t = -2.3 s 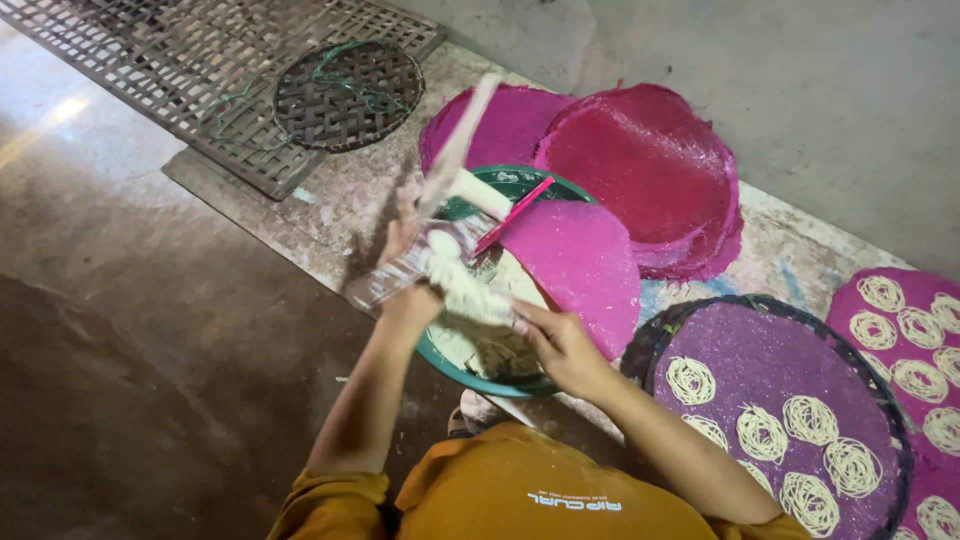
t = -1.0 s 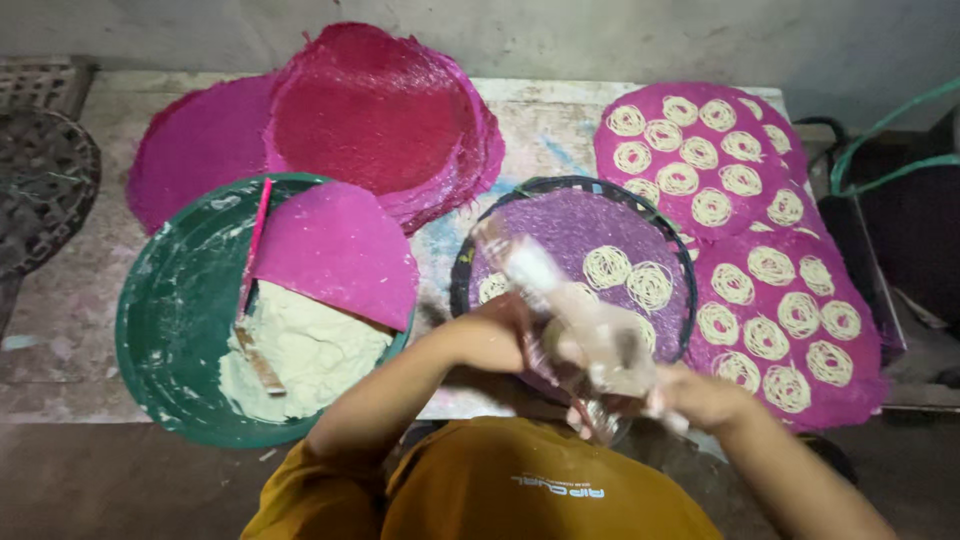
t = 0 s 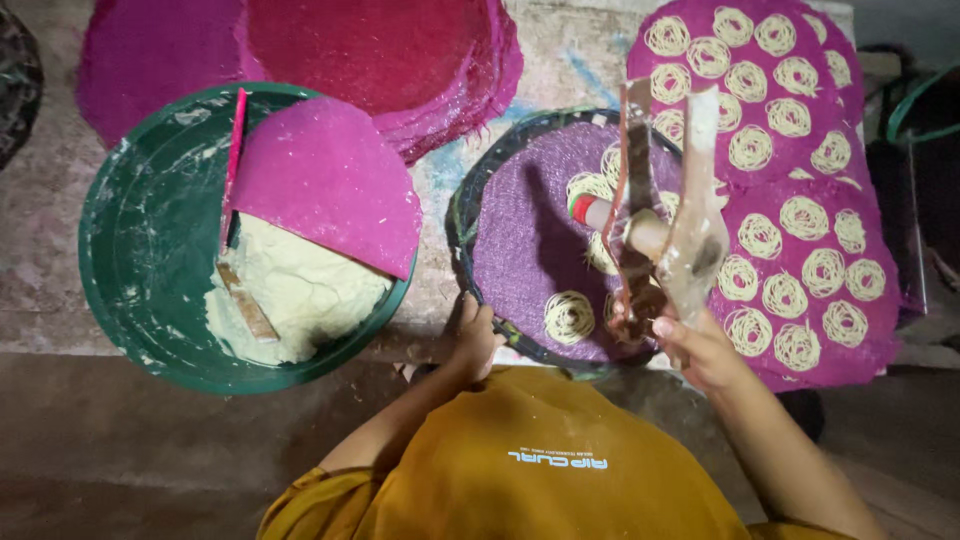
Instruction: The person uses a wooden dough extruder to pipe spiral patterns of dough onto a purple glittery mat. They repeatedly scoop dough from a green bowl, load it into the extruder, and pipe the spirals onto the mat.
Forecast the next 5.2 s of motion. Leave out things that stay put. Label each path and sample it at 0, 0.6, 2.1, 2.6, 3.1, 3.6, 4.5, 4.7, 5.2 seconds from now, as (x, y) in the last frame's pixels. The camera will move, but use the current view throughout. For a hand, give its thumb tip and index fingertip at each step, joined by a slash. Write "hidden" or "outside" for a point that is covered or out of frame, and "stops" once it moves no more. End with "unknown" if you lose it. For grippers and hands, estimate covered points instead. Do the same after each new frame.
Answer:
wooden dough extruder: (667, 240) (648, 259) (614, 290) (582, 263) (590, 253) (587, 226) (589, 191) (595, 198) (602, 179)
round black woven tray: (567, 240) (598, 240) (578, 219) stops
purple glittery mat: (573, 240) (601, 240) (585, 214) stops
left hand: (492, 306)/(485, 283) (525, 212)/(478, 171) (488, 198)/(546, 163) (474, 177)/(492, 180) (480, 170)/(496, 176) (507, 196)/(534, 216) (480, 111)/(508, 129) (487, 128)/(513, 140) (496, 115)/(520, 124)
right hand: (660, 325)/(640, 273) (706, 320)/(637, 302) (680, 310)/(627, 340) (639, 285)/(637, 332) (639, 278)/(649, 320) (637, 263)/(630, 284) (647, 216)/(647, 252) (641, 216)/(644, 257) (650, 200)/(654, 236)

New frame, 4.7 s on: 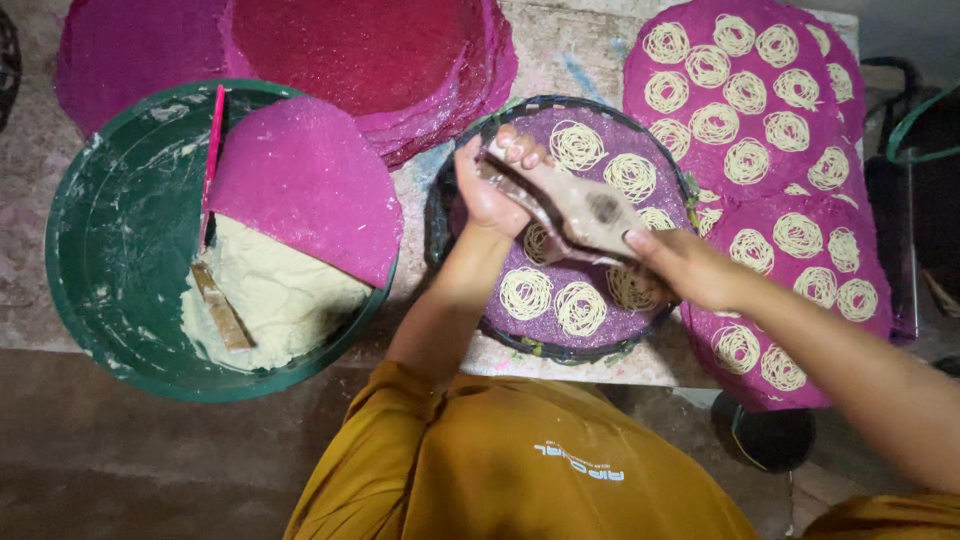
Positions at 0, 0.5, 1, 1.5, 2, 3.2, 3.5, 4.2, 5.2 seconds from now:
wooden dough extruder: (582, 210) (589, 192) (597, 172) (542, 229) (521, 210) (534, 146) (541, 151) (284, 527) (102, 317)
flat wooden spatula: (222, 306) (222, 306) (222, 306) (222, 306) (222, 306) (222, 306) (222, 306) (222, 306) (216, 277)
left hand: (474, 135)/(499, 148) (482, 122)/(507, 133) (516, 161)/(524, 159) (395, 151)/(453, 156) (387, 158)/(420, 181) (460, 192)/(449, 166) (475, 264)/(471, 204) (311, 487)/(322, 458) (150, 301)/(137, 281)
right hand: (627, 230)/(631, 270) (637, 215)/(641, 249) (645, 208)/(643, 232) (601, 224)/(596, 273) (557, 224)/(573, 239) (576, 178)/(572, 195) (576, 199)/(566, 194) outside/(410, 464) (289, 293)/(305, 279)

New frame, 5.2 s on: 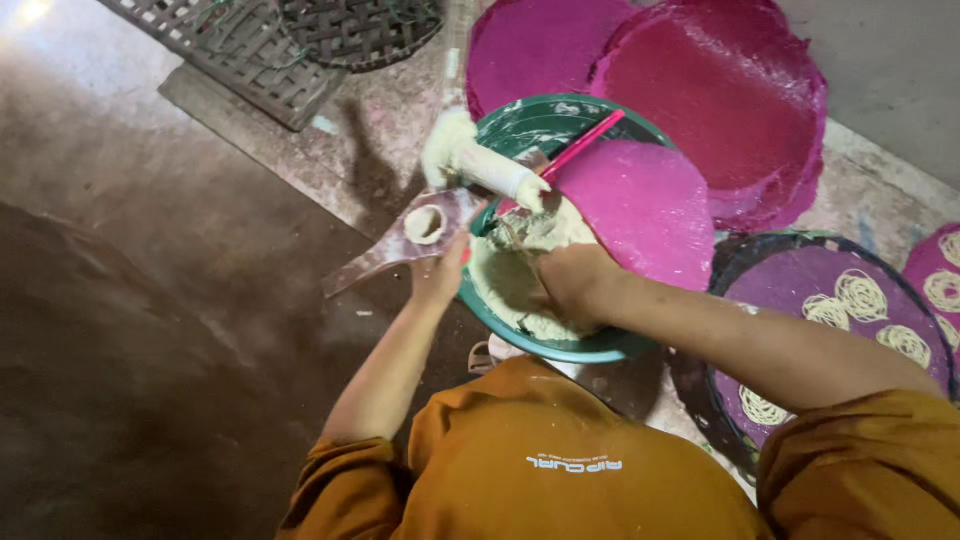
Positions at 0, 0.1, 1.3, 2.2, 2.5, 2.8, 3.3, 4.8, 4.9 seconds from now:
wooden dough extruder: (427, 225) (442, 229) (553, 250) (486, 220) (478, 211) (484, 206) (472, 224) (880, 440) (921, 461)
flat wooden spatula: (513, 240) (520, 241) (610, 250) (597, 216) (539, 260) (540, 245) (608, 213) (523, 285) (523, 285)
round black woven tray: (825, 360) (825, 360) (825, 360) (825, 360) (825, 360) (825, 360) (825, 360) (825, 360) (805, 368)
purple glittery mat: (830, 353) (830, 353) (830, 353) (830, 353) (830, 353) (830, 353) (830, 353) (830, 353) (814, 367)
left hand: (464, 232)/(466, 213) (474, 234)/(466, 220) (572, 271)/(574, 221) (521, 220)/(514, 184) (507, 213)/(488, 162) (502, 213)/(480, 163) (475, 261)/(480, 241) (798, 392)/(822, 367) (799, 288)/(795, 248)
right hand: (556, 283)/(569, 279) (554, 251)/(556, 250) (651, 272)/(640, 244) (670, 275)/(658, 239) (587, 285)/(568, 250) (588, 277)/(572, 242) (652, 249)/(641, 216) outside/(830, 471) outside/(850, 490)

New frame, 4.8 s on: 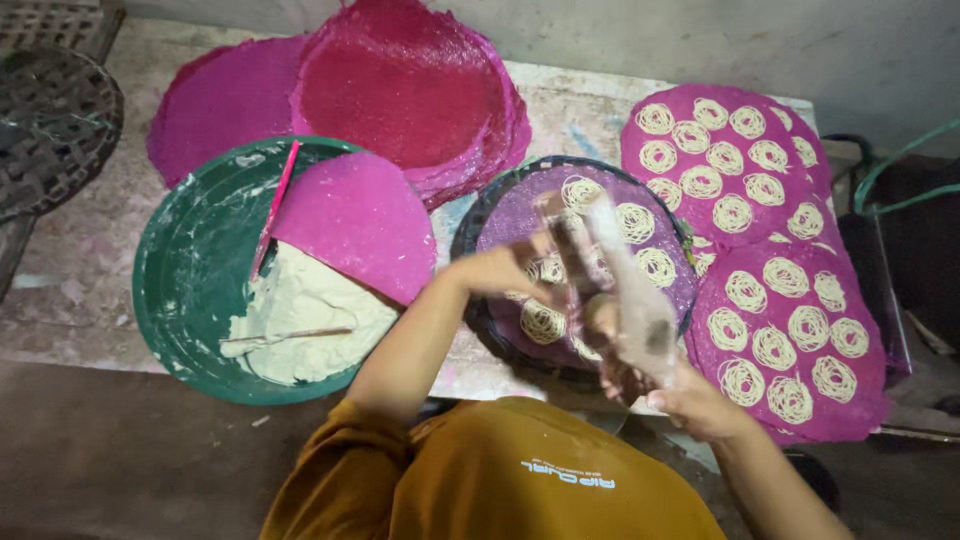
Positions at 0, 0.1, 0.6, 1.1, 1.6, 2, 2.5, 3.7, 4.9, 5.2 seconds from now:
wooden dough extruder: (622, 307) (657, 307) (661, 282) (581, 309) (560, 272) (564, 268) (564, 256) (639, 242) (733, 280) (732, 276)
left hand: (551, 303)/(567, 271) (529, 215)/(508, 184) (467, 296)/(455, 271) (465, 258)/(492, 230) (452, 199)/(474, 208) (461, 201)/(479, 208) (463, 193)/(481, 196) (460, 290)/(447, 253) (544, 331)/(547, 310) (532, 307)/(539, 288)
right hand: (657, 401)/(614, 350) (672, 400)/(636, 357) (662, 367)/(639, 311) (657, 341)/(585, 346) (612, 299)/(631, 335) (602, 294)/(616, 316) (608, 281)/(612, 299) (701, 277)/(644, 282) (778, 340)/(689, 316) (780, 345)/(697, 313)

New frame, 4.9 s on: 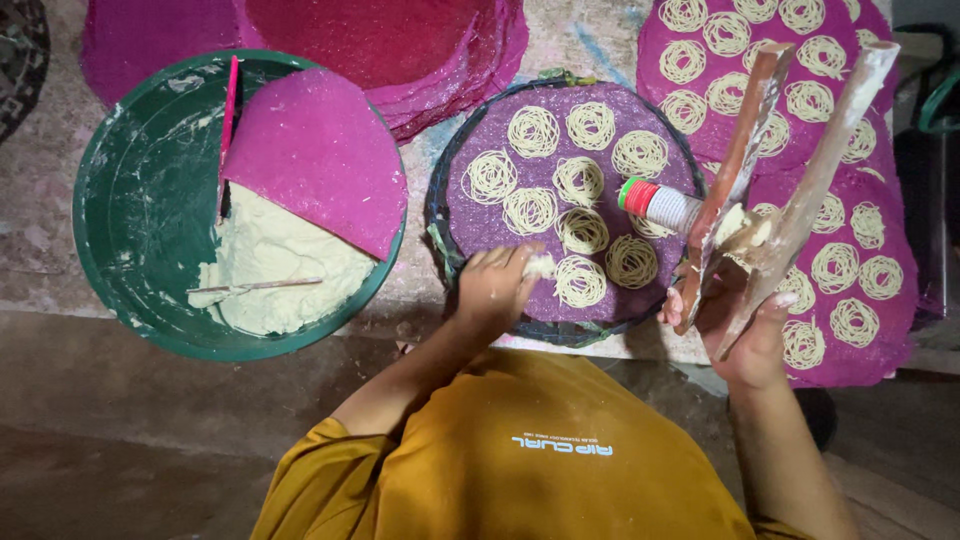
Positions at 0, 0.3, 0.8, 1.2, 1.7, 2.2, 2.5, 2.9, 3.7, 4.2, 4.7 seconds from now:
wooden dough extruder: (750, 225) (750, 219) (608, 221) (561, 237) (551, 222) (554, 212) (563, 210) (585, 195) (508, 186) (500, 171) (522, 146)
left hand: (533, 275)/(538, 252) (517, 253)/(524, 232) (404, 231)/(416, 159) (435, 157)/(462, 179) (431, 152)/(454, 176) (432, 139)/(463, 153) (483, 190)/(518, 211) (481, 231)/(478, 188) (377, 144)/(413, 161) (378, 128)/(411, 143) (451, 180)/(452, 168)
right hand: (792, 298)/(693, 264) (794, 303)/(704, 260) (671, 255)/(623, 287) (619, 253)/(636, 303) (597, 241)/(605, 262) (609, 231)/(616, 252) (612, 234)/(611, 256) (624, 215)/(624, 244) (543, 198)/(567, 216) (548, 181)/(569, 198) (566, 169)/(576, 195)

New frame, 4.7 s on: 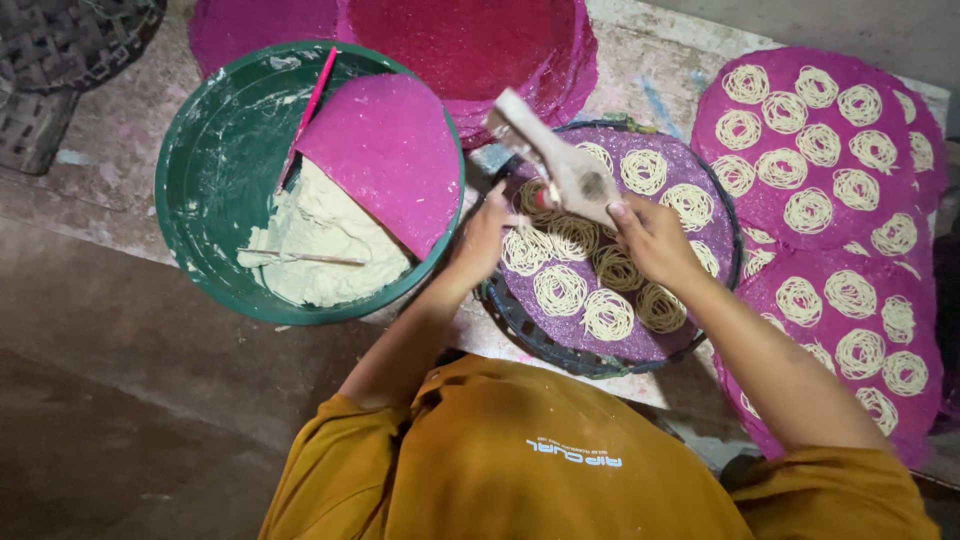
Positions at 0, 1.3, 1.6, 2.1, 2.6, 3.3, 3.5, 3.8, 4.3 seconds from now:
wooden dough extruder: (578, 177) (799, 273) (843, 299) (908, 399) (873, 353) (532, 352) (487, 394) (385, 411) (330, 284)
round bright pink mat: (386, 156) (375, 142) (524, 88) (712, 193) (599, 259) (614, 236) stops
left hand: (502, 196)/(503, 186) (378, 184)/(374, 175) (503, 125)/(534, 103) (596, 112)/(622, 88) (542, 156)/(555, 143) (566, 324)/(569, 310) (490, 370)/(503, 359) (365, 351)/(379, 335) (336, 321)/(351, 312)
right hand: (616, 206)/(619, 232) (799, 345)/(750, 310) (840, 369)/(783, 330) (895, 459)/(838, 402) (857, 416)/(798, 382) (615, 381)/(640, 347) (570, 420)/(578, 354) (492, 427)/(517, 384) (394, 197)/(349, 184)

